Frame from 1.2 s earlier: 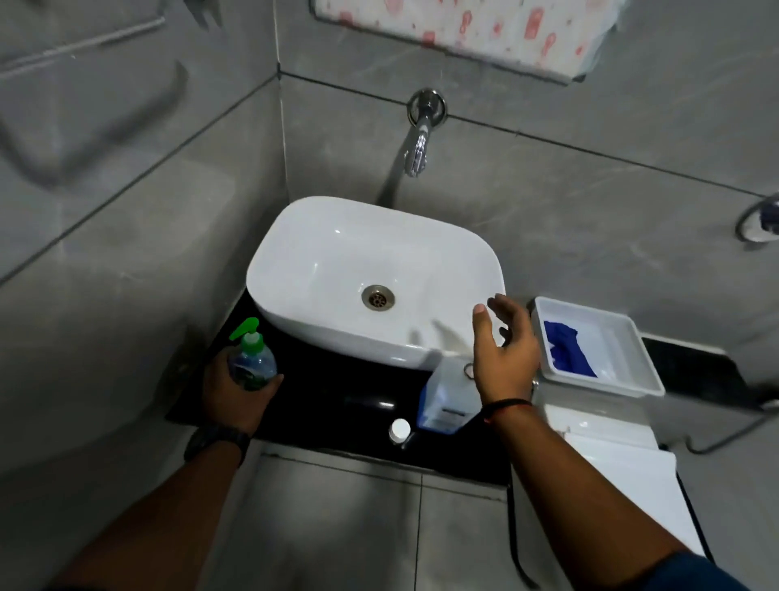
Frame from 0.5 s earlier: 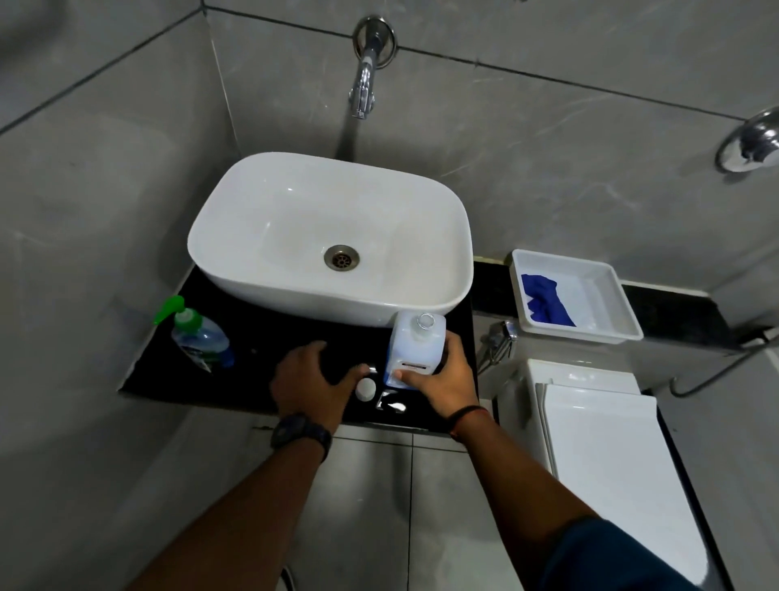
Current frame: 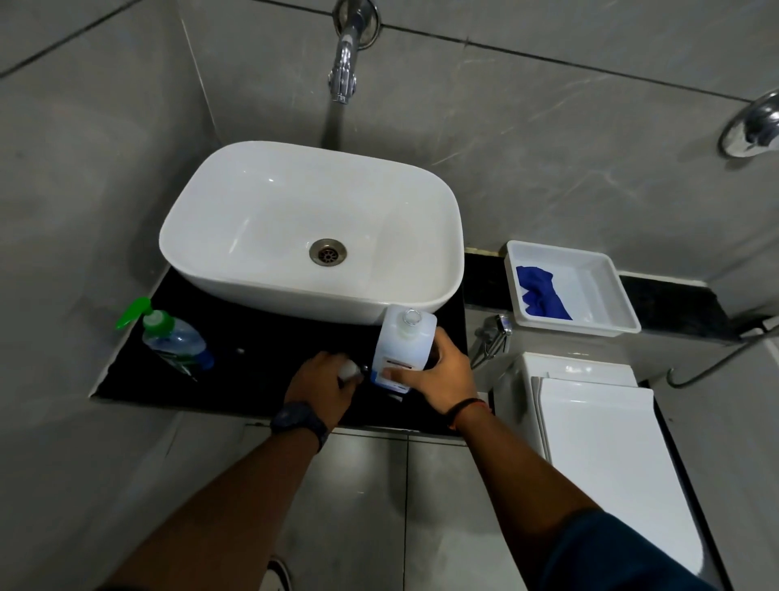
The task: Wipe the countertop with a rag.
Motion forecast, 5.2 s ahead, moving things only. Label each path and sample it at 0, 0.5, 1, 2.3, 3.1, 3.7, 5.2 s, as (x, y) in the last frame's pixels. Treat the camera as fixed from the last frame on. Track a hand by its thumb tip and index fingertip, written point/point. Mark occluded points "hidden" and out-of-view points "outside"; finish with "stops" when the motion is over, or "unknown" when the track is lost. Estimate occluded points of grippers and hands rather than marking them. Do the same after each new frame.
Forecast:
refill bottle of blue liquid: (403, 349) (405, 296) (422, 256) (435, 243) (497, 211) (600, 240) (596, 257)
white bottle cap: (349, 370) (377, 210) (430, 154) (456, 139) (521, 148) (622, 217) (621, 234)
left hand: (359, 370)/(348, 360) (393, 215)/(382, 193) (439, 175)/(435, 141) (490, 164)/(435, 140) (528, 165)/(490, 120) (555, 257)/(543, 227) (533, 266)/(525, 246)
right hand: (386, 375)/(411, 329) (383, 322)/(415, 278) (394, 276)/(432, 225) (409, 267)/(445, 213) (479, 244)/(495, 198) (591, 261)/(602, 237) (535, 283)/(536, 268)

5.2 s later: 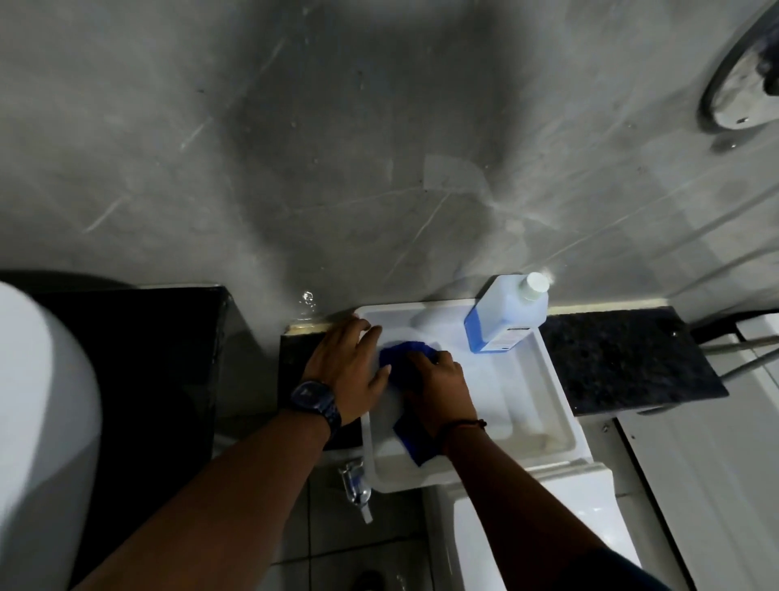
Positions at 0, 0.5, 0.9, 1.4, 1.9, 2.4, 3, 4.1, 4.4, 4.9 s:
blue rag: (410, 384) (324, 540) outside outside outside outside outside outside outside (421, 489)
left hand: (388, 366)/(376, 325) outside/(96, 565) unknown
right hand: (405, 381)/(407, 349) outside/(326, 502) outside outside outside outside outside outside outside (417, 521)/(416, 465)

